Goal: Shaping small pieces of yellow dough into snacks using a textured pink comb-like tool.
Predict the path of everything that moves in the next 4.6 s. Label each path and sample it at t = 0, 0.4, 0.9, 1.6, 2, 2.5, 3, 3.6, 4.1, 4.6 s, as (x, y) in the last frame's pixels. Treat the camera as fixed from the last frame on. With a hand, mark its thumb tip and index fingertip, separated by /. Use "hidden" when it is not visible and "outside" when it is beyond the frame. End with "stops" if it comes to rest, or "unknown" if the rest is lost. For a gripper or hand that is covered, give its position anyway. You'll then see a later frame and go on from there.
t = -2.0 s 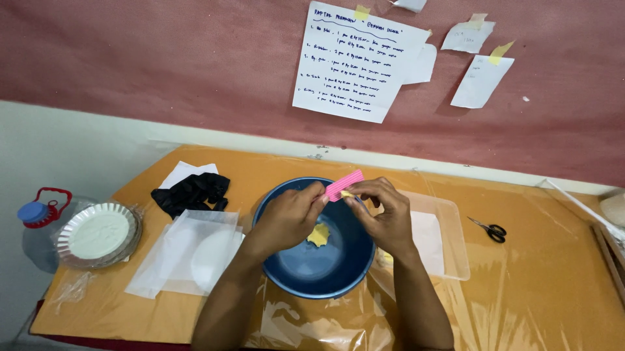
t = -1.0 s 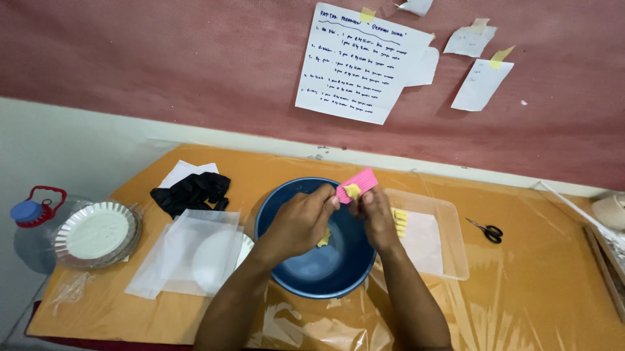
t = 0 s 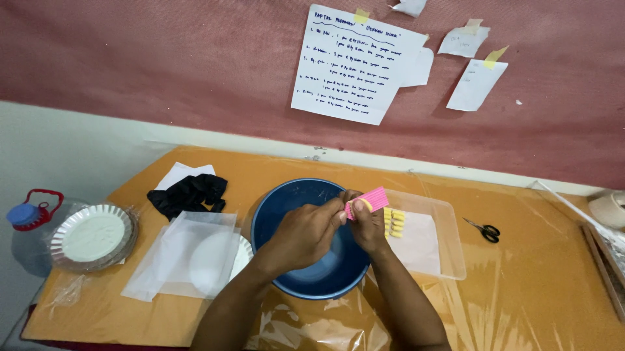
pink ridged comb-like tool: (365, 205) (368, 199) (373, 196) (373, 198) (378, 202) (377, 200) (376, 201) (366, 168) (373, 169) (330, 192)
small yellow dough piece: (363, 204) (363, 200) (367, 198) (369, 198) (377, 201) (375, 200) (375, 201) (363, 172) (372, 172) (333, 195)
left hand: (342, 209)/(341, 219) (357, 206)/(363, 183) (357, 207)/(359, 197) (356, 208)/(361, 193) (351, 226)/(355, 210) (349, 220)/(354, 215) (348, 219)/(353, 214) (349, 196)/(350, 199) (351, 209)/(337, 201) (345, 206)/(336, 183)
right hand: (354, 199)/(347, 216) (372, 192)/(359, 209) (378, 189)/(357, 204) (369, 197)/(358, 207) (371, 196)/(366, 214) (371, 195)/(362, 219) (359, 197)/(359, 222) (365, 192)/(356, 191) (363, 185)/(360, 188) (340, 209)/(336, 210)

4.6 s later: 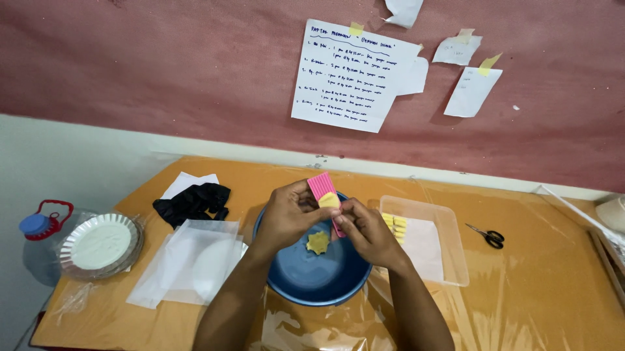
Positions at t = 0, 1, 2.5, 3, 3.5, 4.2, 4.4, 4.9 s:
left hand: (341, 213)/(332, 191) (336, 207)/(330, 204) (333, 192)/(321, 176) (329, 190)/(321, 189) (329, 193)/(317, 181) (327, 192)/(317, 177) (323, 189)/(316, 179) (322, 192)/(315, 173)

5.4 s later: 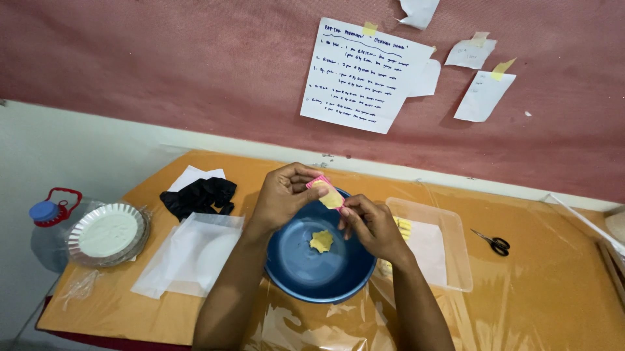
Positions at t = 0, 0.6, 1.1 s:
left hand: (328, 190)/(322, 172) (323, 186)/(320, 177) (327, 182)/(329, 188)

